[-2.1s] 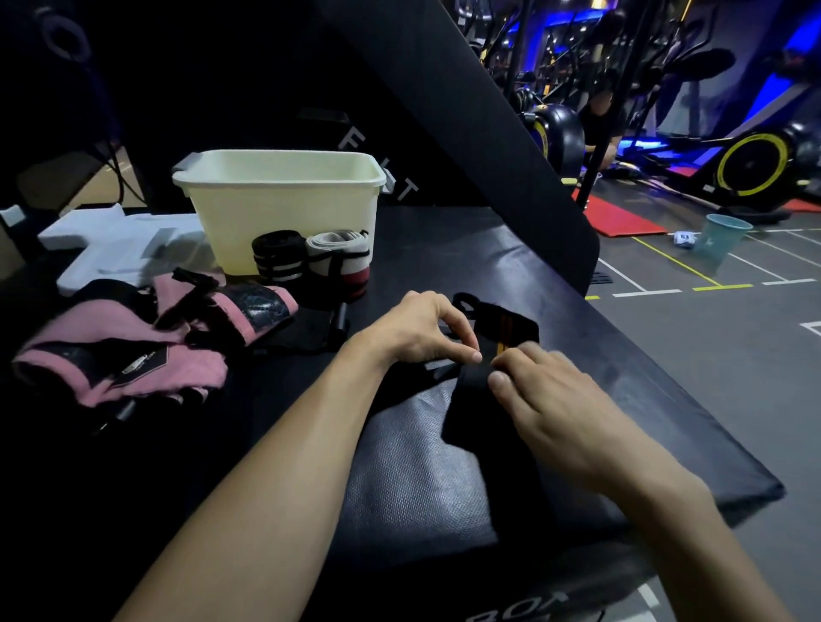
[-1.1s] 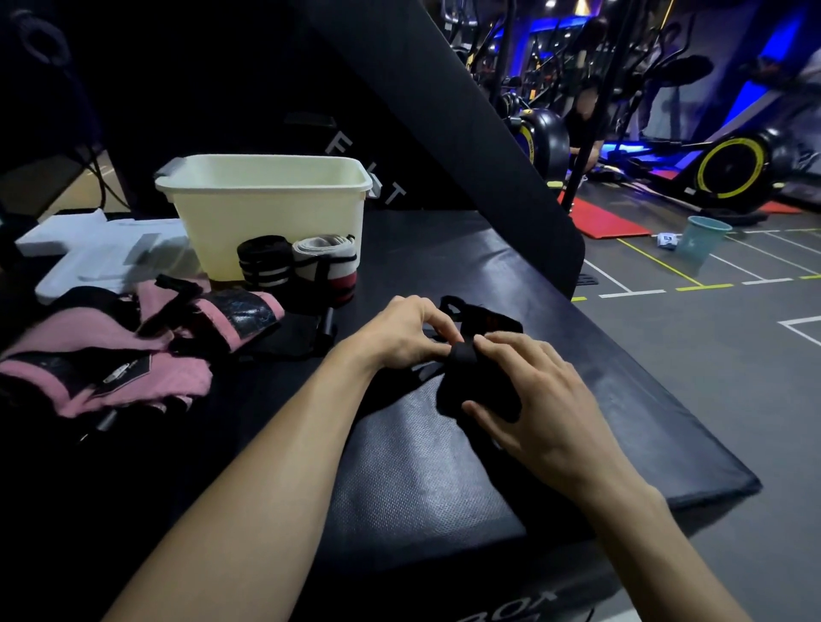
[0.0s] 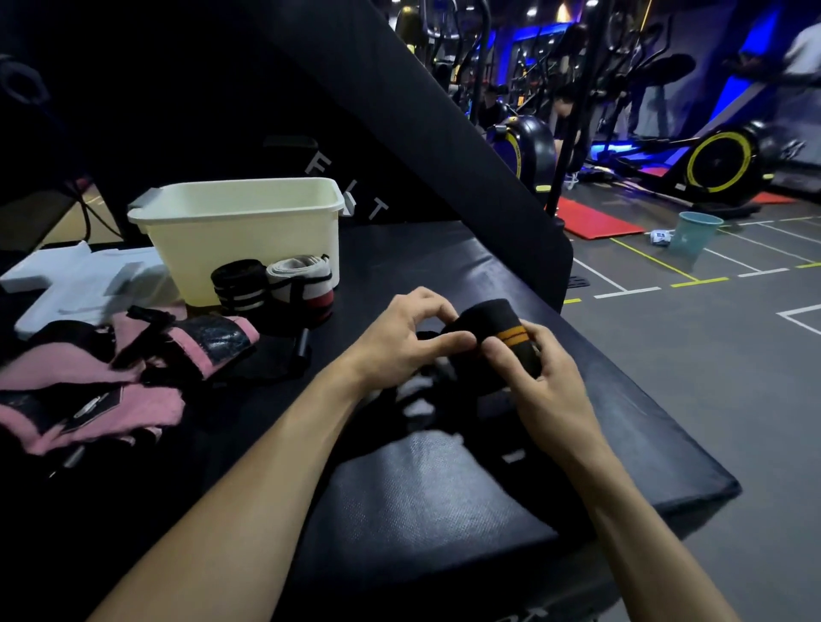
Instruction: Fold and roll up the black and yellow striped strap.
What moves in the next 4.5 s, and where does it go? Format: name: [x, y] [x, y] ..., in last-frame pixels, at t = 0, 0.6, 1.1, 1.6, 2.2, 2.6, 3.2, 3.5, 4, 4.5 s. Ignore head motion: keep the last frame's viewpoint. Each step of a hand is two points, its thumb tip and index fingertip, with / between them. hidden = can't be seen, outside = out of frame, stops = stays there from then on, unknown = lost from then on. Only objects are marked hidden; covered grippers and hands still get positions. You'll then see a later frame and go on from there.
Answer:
black strap with yellow stripes: [494, 344] [513, 359] [510, 355] [506, 358] [493, 344] [507, 343] [523, 343] [509, 348] [508, 348] [495, 336]
left hand: [476, 341]/[462, 333] [500, 336]/[494, 334] [506, 327]/[503, 310] [516, 332]/[502, 310] [529, 334]/[475, 309] [513, 301]/[480, 316] [464, 313]/[456, 309] [445, 316]/[455, 309] [452, 303]/[452, 277] [459, 302]/[461, 291]
right hand: [487, 345]/[498, 328] [528, 353]/[516, 343] [536, 345]/[489, 341] [527, 346]/[503, 334] [495, 365]/[521, 350] [484, 368]/[530, 340] [498, 359]/[546, 341] [483, 370]/[530, 344] [485, 368]/[529, 346] [497, 331]/[519, 324]

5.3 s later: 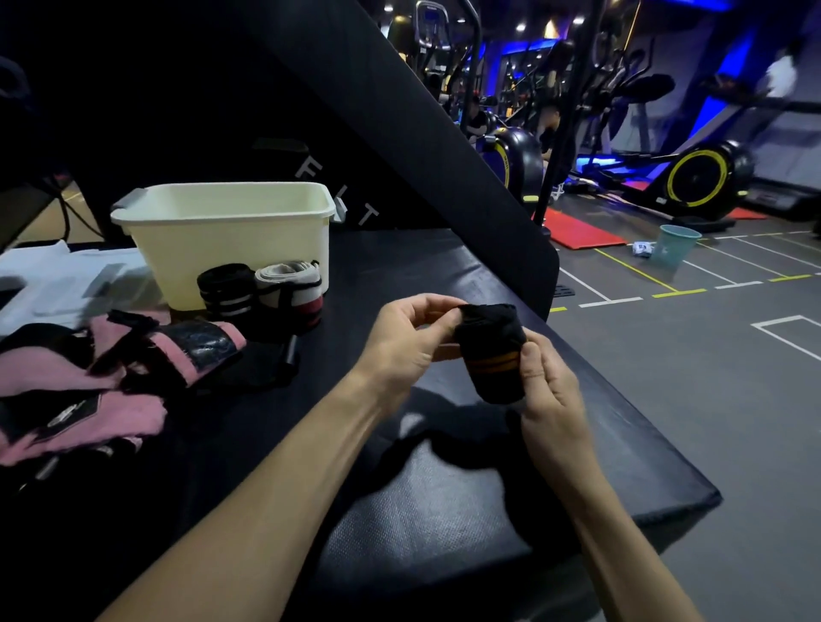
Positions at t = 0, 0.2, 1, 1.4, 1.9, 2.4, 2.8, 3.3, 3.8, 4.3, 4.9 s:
black strap with yellow stripes: [493, 353] [480, 350] [481, 346] [491, 353] [500, 352] [493, 362] [489, 378] [495, 388] [506, 399] [489, 381] [444, 325]
left hand: [456, 311]/[466, 310] [451, 313]/[462, 311] [451, 308]/[463, 305] [462, 316]/[471, 315] [465, 321]/[471, 318] [471, 327]/[474, 331] [478, 346]/[472, 368] [472, 343]/[479, 353] [489, 351]/[490, 371] [470, 307]/[484, 330] [427, 289]/[450, 316]
right hand: [521, 342]/[499, 327] [506, 347]/[494, 313] [455, 361]/[517, 307] [486, 360]/[498, 312] [537, 335]/[517, 328] [528, 338]/[464, 351] [503, 350]/[479, 370] [518, 332]/[481, 348] [519, 346]/[499, 370] [533, 333]/[513, 365] [487, 374]/[484, 364]

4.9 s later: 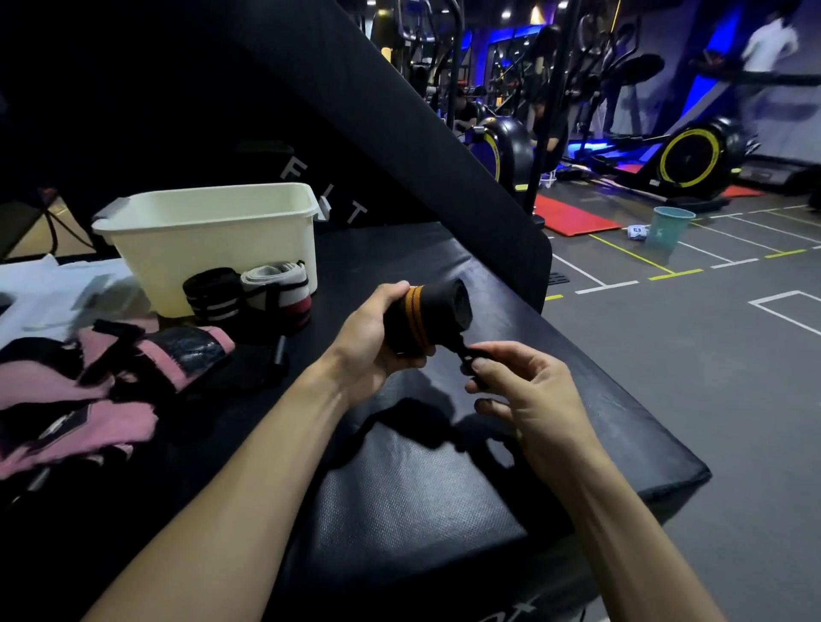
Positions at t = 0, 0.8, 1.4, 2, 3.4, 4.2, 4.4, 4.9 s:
black strap with yellow stripes: [427, 318] [436, 312] [425, 358] [458, 354] [503, 344] [481, 338] [475, 333] [348, 370]
left hand: [409, 283]/[434, 309] [418, 276]/[454, 302] [426, 313]/[448, 318] [475, 314]/[468, 294] [464, 339]/[460, 339] [448, 305]/[455, 296] [460, 316]/[465, 297] [314, 372]/[314, 341]
right hand: [472, 364]/[469, 354] [481, 349]/[482, 297] [456, 358]/[445, 346] [455, 363]/[468, 356] [513, 335]/[482, 346] [499, 337]/[484, 326] [467, 329]/[480, 333] [347, 371]/[377, 349]

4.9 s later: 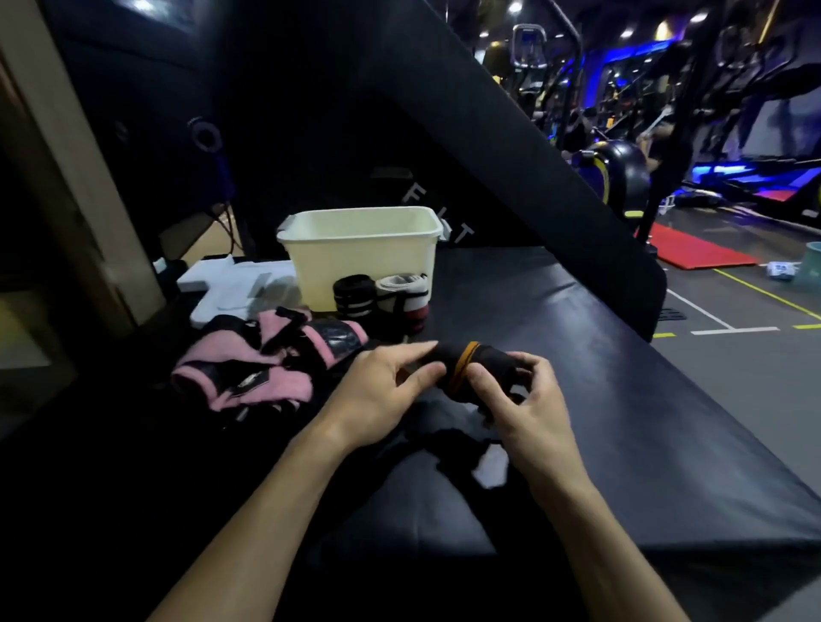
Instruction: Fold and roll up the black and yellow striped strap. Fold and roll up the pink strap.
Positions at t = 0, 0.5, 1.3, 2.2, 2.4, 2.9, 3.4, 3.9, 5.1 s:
black strap with yellow stripes: [472, 368] [427, 304] [380, 303] [362, 317] stops
pink strap with black ends: [316, 337] [316, 337] [303, 346] [303, 323] [337, 301] [450, 366] [486, 403] [489, 367] [508, 384]
left hand: [443, 367]/[441, 341] [352, 379]/[358, 345] [294, 365]/[282, 346] [269, 323]/[256, 319] [287, 326]/[249, 293] [355, 306]/[364, 326] [412, 317]/[421, 333] [443, 293]/[466, 281] [494, 390]/[499, 377]
right hand: [472, 369]/[496, 355] [433, 286]/[454, 300] [371, 283]/[397, 294] [316, 286]/[310, 274] [359, 273]/[340, 251] [495, 349]/[477, 310] [503, 411]/[502, 370] [490, 318]/[477, 336] [525, 304]/[507, 288]

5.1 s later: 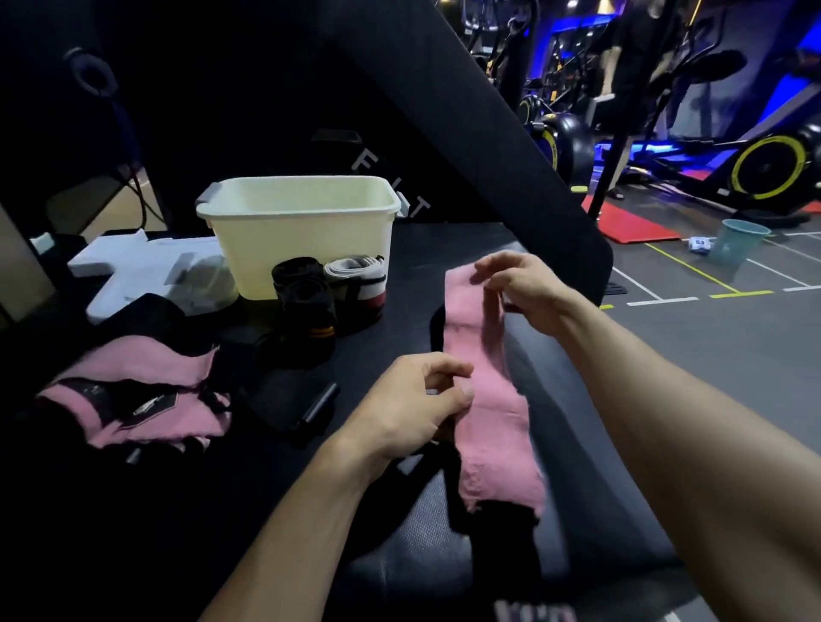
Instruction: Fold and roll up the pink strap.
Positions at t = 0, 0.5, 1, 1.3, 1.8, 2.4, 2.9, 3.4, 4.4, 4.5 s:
pink strap with black ends: [485, 391] [493, 410] [494, 467] stops
pink strap with black ends: [137, 391] [137, 391] [137, 391] [137, 391] [188, 392] [296, 354] [367, 363] [383, 367] [367, 337] [396, 325]
left hand: [466, 394]/[470, 377] [471, 413]/[481, 379] [407, 382]/[425, 365] [234, 343]/[259, 321] [89, 380]/[92, 363] [167, 319]/[186, 334] [241, 312]/[248, 323] [316, 358]/[328, 327] [294, 289]/[324, 286] [327, 306]/[302, 250]
right hand: [494, 292]/[475, 274] [425, 341]/[456, 345] [425, 335]/[429, 315] [263, 366]/[274, 349] [170, 441]/[188, 377] [179, 338]/[240, 278] [316, 364]/[314, 293] [344, 336]/[336, 333] [366, 273]/[332, 278] [398, 227]/[372, 243]

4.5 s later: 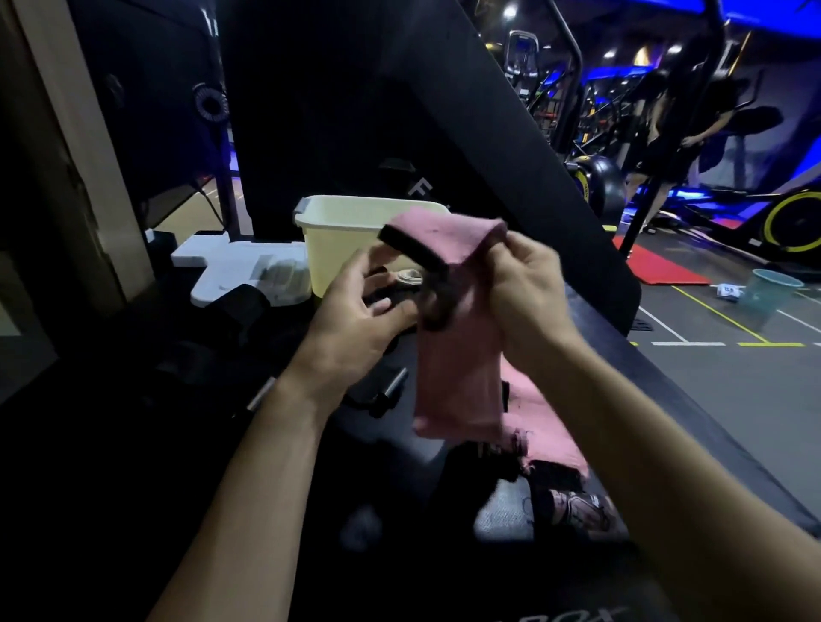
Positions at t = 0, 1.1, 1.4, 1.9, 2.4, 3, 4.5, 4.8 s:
pink strap with black ends: [457, 327] [531, 358] [520, 358] [524, 363] [531, 353] [541, 368] [555, 381] [557, 381]
left hand: [437, 294]/[412, 254] [519, 355]/[529, 337] [507, 379]/[532, 370] [526, 388]/[530, 384] [538, 405]/[547, 390] [533, 406]/[539, 396] [582, 459]/[584, 448] [592, 455]/[587, 428]
right hand: [483, 243]/[459, 254] [531, 281]/[541, 292] [515, 292]/[521, 303] [506, 287]/[514, 301] [551, 399]/[561, 418] [585, 486]/[592, 458] [618, 443]/[606, 399] [604, 467]/[620, 400]

